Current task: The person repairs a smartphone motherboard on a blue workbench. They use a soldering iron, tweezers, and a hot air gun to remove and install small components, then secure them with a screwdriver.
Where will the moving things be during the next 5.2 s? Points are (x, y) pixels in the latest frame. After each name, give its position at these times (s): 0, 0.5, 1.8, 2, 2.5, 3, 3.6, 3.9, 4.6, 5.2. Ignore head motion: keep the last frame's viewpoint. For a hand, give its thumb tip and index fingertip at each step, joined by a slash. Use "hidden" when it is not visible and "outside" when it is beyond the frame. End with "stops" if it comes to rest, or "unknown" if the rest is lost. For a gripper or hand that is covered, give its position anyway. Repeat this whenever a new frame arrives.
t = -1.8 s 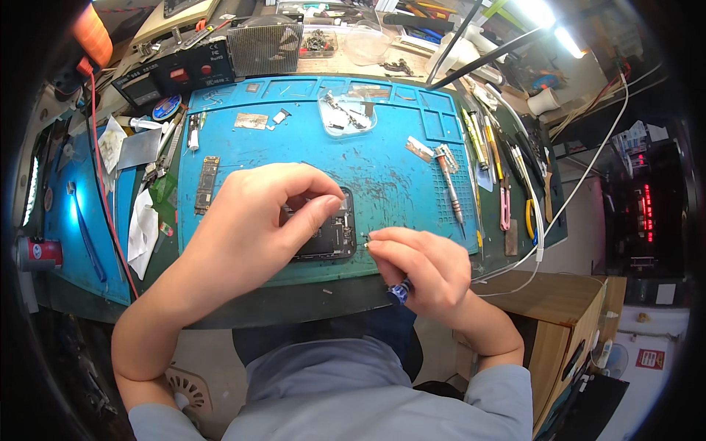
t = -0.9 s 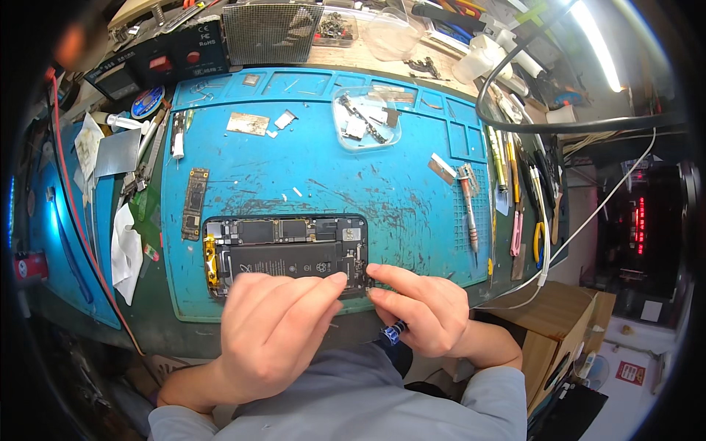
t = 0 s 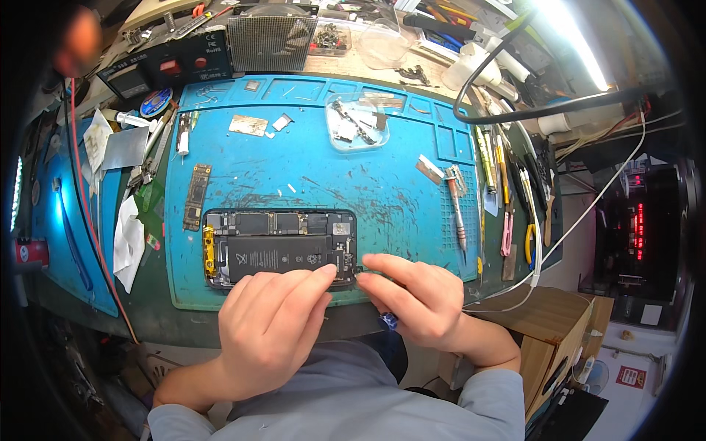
blue precision screwdriver: (389, 321) (381, 319) (386, 322) (385, 322) (385, 320) (383, 317) (385, 302) (382, 297) (385, 293) (391, 300)
tiny metal phone bracket: (360, 268) (352, 268) (348, 270) (348, 270) (348, 269) (346, 269) (340, 258) (340, 260) (340, 253) (343, 258)
left hand: (315, 295)/(329, 266) (331, 313)/(338, 278) (318, 317)/(340, 283) (319, 315)/(339, 281) (318, 312)/(339, 283) (318, 315)/(338, 281) (308, 301)/(336, 274) (309, 299)/(331, 272) (291, 299)/(329, 263) (292, 303)/(332, 266)
right hand: (377, 290)/(368, 272) (375, 287)/(361, 267) (384, 298)/(361, 268) (384, 296)/(361, 265) (383, 293)/(362, 265) (380, 293)/(363, 264) (372, 280)/(362, 259) (371, 277)/(364, 259) (370, 270)/(366, 256) (376, 277)/(367, 260)

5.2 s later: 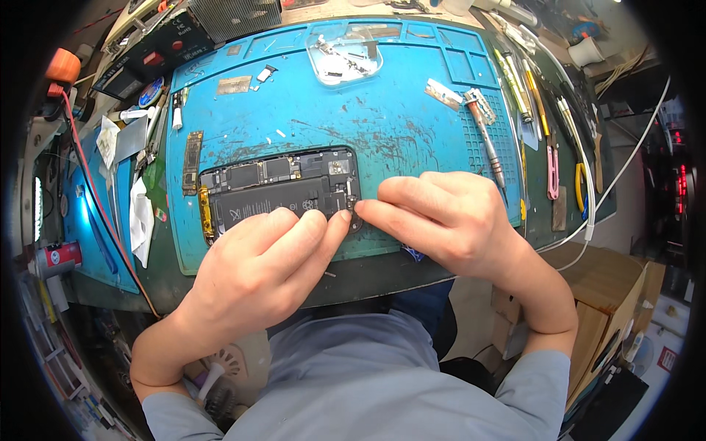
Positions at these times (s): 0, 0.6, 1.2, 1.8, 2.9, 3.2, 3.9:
blue precision screwdriver: (414, 254) (415, 259) (417, 262) hidden (410, 269) stops
left hand: (301, 261)/(338, 215) (307, 259)/(338, 219) (307, 255)/(336, 219) (318, 252)/(338, 223) (306, 258)/(334, 222) (318, 249)/(338, 219) (311, 255)/(338, 220)

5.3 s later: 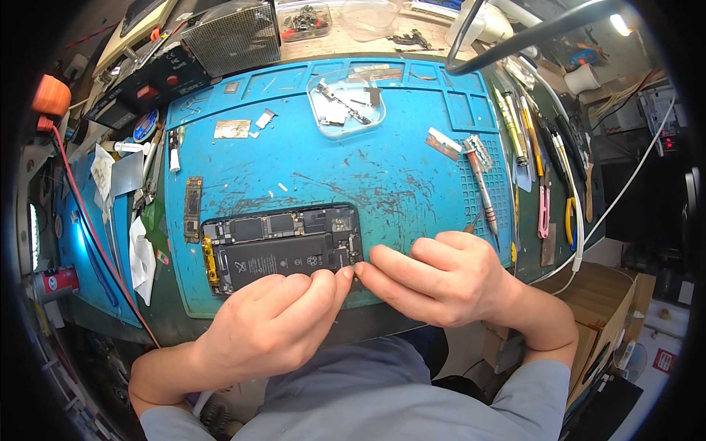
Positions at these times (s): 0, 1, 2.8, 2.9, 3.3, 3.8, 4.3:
blue precision screwdriver: hidden (400, 272) (409, 244) (416, 239) (513, 228) (365, 98) (353, 149)
left hand: (327, 293)/(339, 271) (316, 308)/(323, 297) (313, 305)/(318, 290) (312, 307)/(319, 290) (226, 235)/(245, 208) (219, 145)/(223, 129) (263, 194)/(267, 171)
right hand: (397, 280)/(376, 264) (378, 266)/(372, 257) (392, 253)/(389, 237) (397, 248)/(393, 232) (555, 150)/(481, 163) (365, 95)/(391, 37) (354, 138)/(368, 65)

